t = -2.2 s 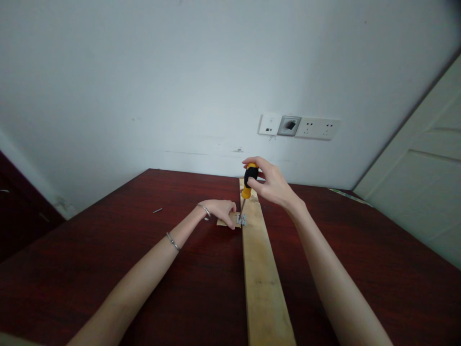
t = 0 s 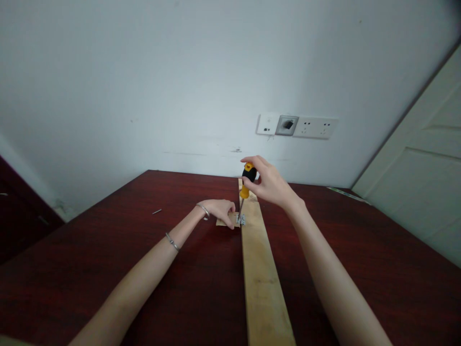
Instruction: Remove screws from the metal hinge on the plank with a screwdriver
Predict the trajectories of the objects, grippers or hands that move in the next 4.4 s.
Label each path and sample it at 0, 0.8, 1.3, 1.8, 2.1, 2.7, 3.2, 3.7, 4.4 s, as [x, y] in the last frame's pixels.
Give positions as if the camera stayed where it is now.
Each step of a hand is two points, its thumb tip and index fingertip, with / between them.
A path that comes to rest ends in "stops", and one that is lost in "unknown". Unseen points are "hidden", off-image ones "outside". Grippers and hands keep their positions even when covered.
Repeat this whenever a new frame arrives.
yellow and black screwdriver: [246, 188] [253, 180] [264, 177] [270, 175] stops
left hand: [233, 230]/[233, 215] [233, 232]/[233, 215] [232, 234]/[235, 215] [233, 226]/[238, 222] [235, 227]/[238, 224] [236, 226]/[238, 225] [235, 225]/[238, 225] [234, 225]/[239, 224] [234, 214]/[235, 213]
right hand: [245, 179]/[240, 164] [257, 171]/[251, 152] [269, 166]/[264, 145] [276, 165]/[271, 143] stops

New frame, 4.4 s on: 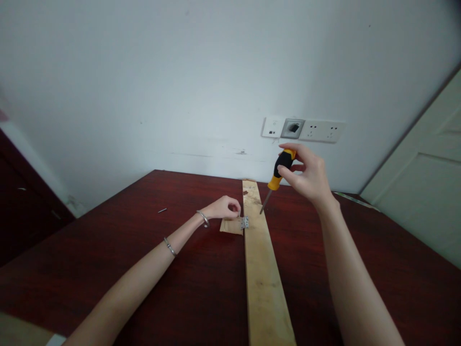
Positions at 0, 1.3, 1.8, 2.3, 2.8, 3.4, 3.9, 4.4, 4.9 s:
yellow and black screwdriver: [276, 180] [279, 179] [279, 179] [271, 174] [268, 182] [259, 185] [256, 188] stops
long silver screw: [239, 215] [142, 213] [139, 216] [143, 214] [148, 212] stops
left hand: [237, 216]/[239, 214] [144, 214]/[144, 216] [146, 212]/[145, 213] [214, 205]/[215, 194] [241, 228]/[243, 214] [242, 232]/[241, 218] stops
right hand: [282, 169]/[278, 148] [280, 167]/[279, 148] [281, 166]/[281, 148] [271, 163]/[281, 148] [269, 171]/[277, 157] [258, 177]/[264, 160] [255, 179]/[261, 163] stops

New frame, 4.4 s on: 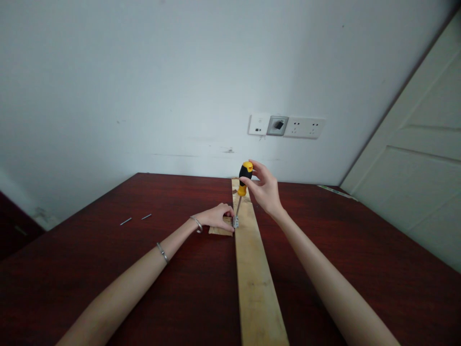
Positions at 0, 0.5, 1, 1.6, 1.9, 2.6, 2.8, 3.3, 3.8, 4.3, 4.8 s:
right hand: [241, 179]/[247, 161] [241, 180]/[247, 163] [238, 183]/[246, 167] [241, 181]/[244, 165] [242, 181]/[242, 163] [242, 182]/[239, 161] [240, 183]/[237, 165] [240, 182]/[241, 163] [240, 181]/[243, 164] [239, 181]/[242, 164] [237, 183]/[237, 167]

